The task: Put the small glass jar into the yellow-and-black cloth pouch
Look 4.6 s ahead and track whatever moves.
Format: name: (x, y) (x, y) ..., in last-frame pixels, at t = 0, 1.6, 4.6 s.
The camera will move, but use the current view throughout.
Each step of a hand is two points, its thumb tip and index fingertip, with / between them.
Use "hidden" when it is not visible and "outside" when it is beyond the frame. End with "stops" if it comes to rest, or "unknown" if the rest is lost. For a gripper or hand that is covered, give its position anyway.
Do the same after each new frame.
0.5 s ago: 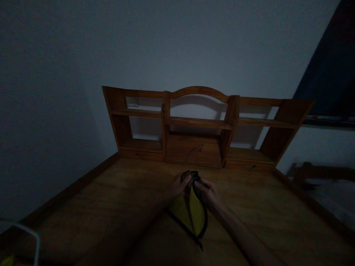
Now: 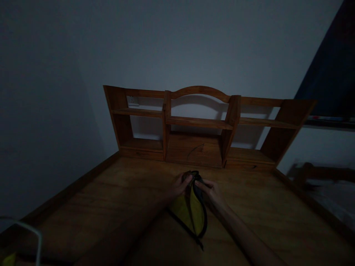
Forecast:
right hand: (197, 182)/(194, 184) (193, 185)/(195, 182) (193, 186)/(193, 177)

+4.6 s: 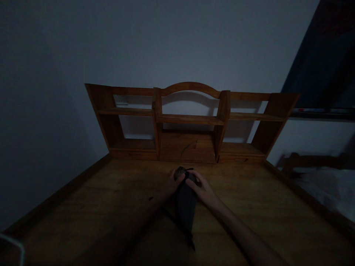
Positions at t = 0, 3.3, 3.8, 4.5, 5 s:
left hand: (183, 173)/(182, 170) (176, 166)/(182, 166) unknown
right hand: (185, 184)/(186, 174) (186, 187)/(182, 171) (186, 184)/(181, 171) (185, 190)/(184, 180) (185, 191)/(186, 182)

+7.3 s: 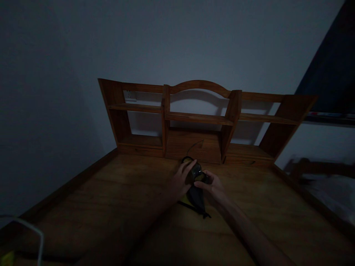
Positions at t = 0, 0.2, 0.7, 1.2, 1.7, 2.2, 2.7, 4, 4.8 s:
left hand: (195, 182)/(194, 161) (201, 188)/(191, 160) (195, 179)/(193, 162) (198, 181)/(193, 161) (192, 178)/(196, 164) (193, 177)/(193, 161) (198, 182)/(190, 161) (192, 173)/(184, 158) (199, 187)/(193, 164)
right hand: (195, 184)/(198, 176) (195, 185)/(200, 180) (194, 186)/(198, 180) (197, 186)/(199, 166) (206, 183)/(201, 168) (206, 185)/(199, 172) (203, 188)/(191, 173) (205, 176)/(205, 169) (206, 174)/(200, 165)

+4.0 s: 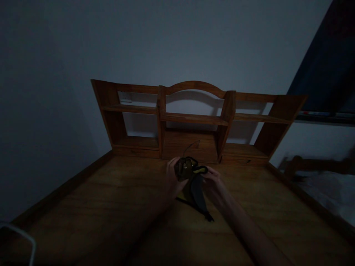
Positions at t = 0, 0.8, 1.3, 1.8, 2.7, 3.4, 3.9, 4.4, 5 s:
small glass jar: (185, 168) (190, 177) (191, 178) (187, 174) (186, 173) (186, 173) (183, 170) (186, 172) (186, 175)
yellow-and-black cloth pouch: (195, 191) (196, 198) (197, 199) (195, 197) (197, 193) (197, 193) (193, 195) (193, 196) (198, 198)
left hand: (188, 174)/(180, 159) (195, 188)/(188, 164) (195, 187)/(188, 165) (194, 183)/(184, 162) (191, 179)/(182, 161) (189, 178)/(182, 161) (184, 175)/(182, 161) (184, 178)/(188, 163) (187, 180)/(191, 166)
right hand: (201, 176)/(201, 170) (202, 174)/(195, 166) (202, 172)/(200, 169) (201, 172)/(199, 167) (204, 169)/(205, 164) (204, 169)/(204, 165) (198, 180)/(189, 172) (195, 181)/(187, 174) (199, 186)/(191, 180)

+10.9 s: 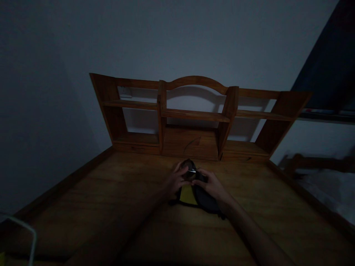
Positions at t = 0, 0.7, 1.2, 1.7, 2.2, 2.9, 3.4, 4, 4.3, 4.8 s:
yellow-and-black cloth pouch: (199, 196) (198, 194) (196, 194) (192, 191) (193, 191) (193, 192) (193, 192) (194, 196) stops
left hand: (187, 168)/(188, 162) (193, 177)/(187, 159) (192, 181)/(187, 158) (187, 176)/(187, 159) (185, 176)/(188, 159) (187, 178)/(191, 161) (185, 179)/(190, 161) (187, 179)/(190, 161) (187, 178)/(190, 162) (190, 174)/(187, 158)
right hand: (193, 181)/(191, 175) (195, 177)/(193, 172) (195, 180)/(188, 176) (194, 181)/(184, 176) (193, 181)/(184, 174) (195, 181)/(189, 181) (192, 182)/(185, 180) (186, 185)/(189, 179) (188, 185)/(191, 180) (190, 182)/(188, 178)

